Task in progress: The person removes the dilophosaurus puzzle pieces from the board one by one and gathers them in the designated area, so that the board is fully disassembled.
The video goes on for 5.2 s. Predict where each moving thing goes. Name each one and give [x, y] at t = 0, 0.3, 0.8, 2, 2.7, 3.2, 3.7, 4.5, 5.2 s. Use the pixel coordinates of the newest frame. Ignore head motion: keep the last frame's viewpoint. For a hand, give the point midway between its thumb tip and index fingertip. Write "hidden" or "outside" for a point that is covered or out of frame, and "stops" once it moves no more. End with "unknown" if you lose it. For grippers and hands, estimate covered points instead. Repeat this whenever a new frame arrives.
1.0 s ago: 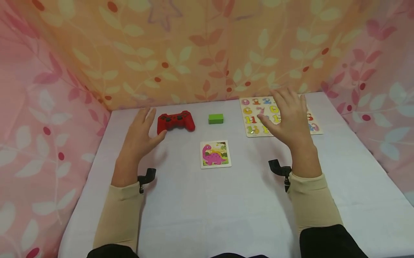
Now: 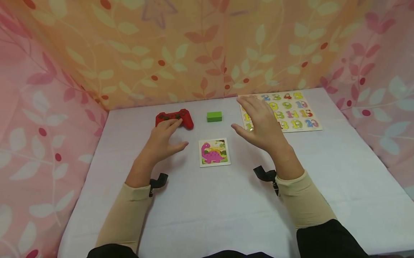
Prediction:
puzzle piece with pink dinosaur head: [206, 145] [206, 145] [206, 145] [206, 145] [204, 147] [204, 147] [204, 146] [204, 144] [214, 132]
left hand: [183, 132] [190, 139] [198, 149] [199, 155] stops
right hand: [235, 113] [228, 117] [214, 128] [203, 148] [203, 147] [203, 146] [203, 146] [202, 144] [215, 134]

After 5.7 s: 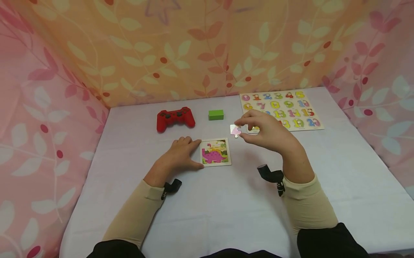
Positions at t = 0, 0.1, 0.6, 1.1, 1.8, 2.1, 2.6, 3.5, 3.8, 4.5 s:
puzzle piece with pink dinosaur head: [235, 130] [238, 130] [241, 137] [236, 142] stops
right hand: [238, 131] [241, 132] [241, 137] [237, 141] [241, 130] [238, 125] [220, 131] [215, 146] [215, 146] [213, 144]

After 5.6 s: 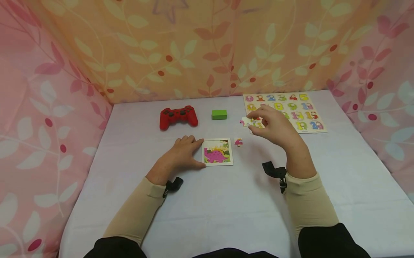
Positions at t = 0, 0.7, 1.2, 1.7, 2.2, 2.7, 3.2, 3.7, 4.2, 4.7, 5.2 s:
pale puzzle piece with pink tab: [246, 122] [255, 134] [250, 141] stops
puzzle piece with green foliage: [225, 144] [225, 144] [225, 144] [225, 144] [225, 144] [225, 144] [225, 144] [226, 143] [224, 143] [223, 142] [229, 132]
right hand: [249, 124] [255, 135] [251, 142] [251, 140] [253, 127] [232, 133] [221, 145] [224, 146] [224, 144] [224, 142] [230, 132]

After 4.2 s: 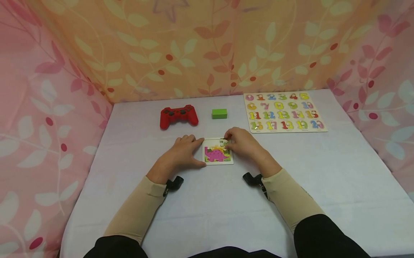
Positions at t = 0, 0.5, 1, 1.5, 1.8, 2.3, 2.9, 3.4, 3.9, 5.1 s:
puzzle piece with green foliage: [224, 143] [223, 142] [229, 131] [248, 124] [260, 120] [272, 128] [263, 139] stops
right hand: [225, 143] [224, 141] [230, 131] [251, 123] [263, 120] [274, 128] [265, 139] [264, 139] [264, 135] [256, 120]

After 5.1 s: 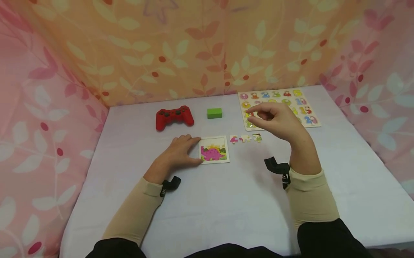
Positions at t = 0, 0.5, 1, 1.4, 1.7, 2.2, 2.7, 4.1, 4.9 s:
puzzle piece with pink dinosaur neck: [205, 150] [205, 150] [205, 150] [205, 150] [205, 150] [205, 149] [205, 148] [228, 121] [237, 141]
right hand: [249, 117] [227, 128] [209, 142] [207, 150] [206, 151] [206, 150] [205, 149] [230, 123] [238, 142]

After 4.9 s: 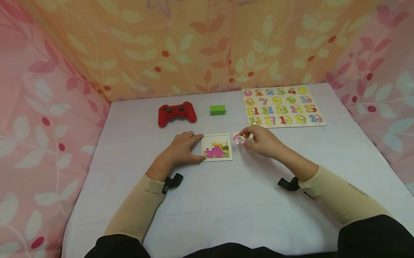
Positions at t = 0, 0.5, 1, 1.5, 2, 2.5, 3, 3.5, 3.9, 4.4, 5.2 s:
puzzle piece with pink and yellow dinosaur back: [217, 147] [217, 147] [217, 147] [217, 147] [217, 147] [217, 147] [216, 146] [215, 145] [215, 144] [214, 143] [226, 130]
right hand: [242, 140] [240, 146] [240, 147] [240, 140] [231, 137] [215, 139] [213, 146] [214, 146] [214, 145] [214, 143] [226, 129]

